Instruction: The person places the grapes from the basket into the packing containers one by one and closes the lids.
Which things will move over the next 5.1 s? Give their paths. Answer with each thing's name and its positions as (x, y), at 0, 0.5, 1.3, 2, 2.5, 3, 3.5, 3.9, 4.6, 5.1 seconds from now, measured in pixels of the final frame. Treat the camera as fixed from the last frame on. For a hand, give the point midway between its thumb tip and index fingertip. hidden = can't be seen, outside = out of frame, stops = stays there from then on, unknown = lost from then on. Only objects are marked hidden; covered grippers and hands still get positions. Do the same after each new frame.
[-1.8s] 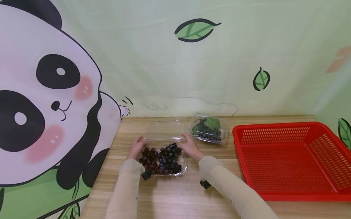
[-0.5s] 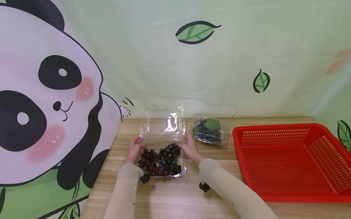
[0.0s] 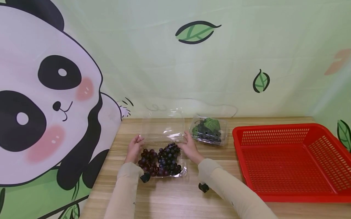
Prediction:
clear plastic clamshell grape container: (163, 146) (162, 147) (162, 148) (162, 148) (161, 150) (161, 151) (161, 154) (161, 156) stops
left hand: (143, 136) (142, 136) (141, 131) (139, 126) (138, 127) (137, 129) (137, 135) (138, 139) (139, 147) (140, 154)
right hand: (179, 135) (181, 135) (181, 134) (180, 128) (178, 127) (178, 129) (178, 133) (179, 138) (179, 147) (181, 153)

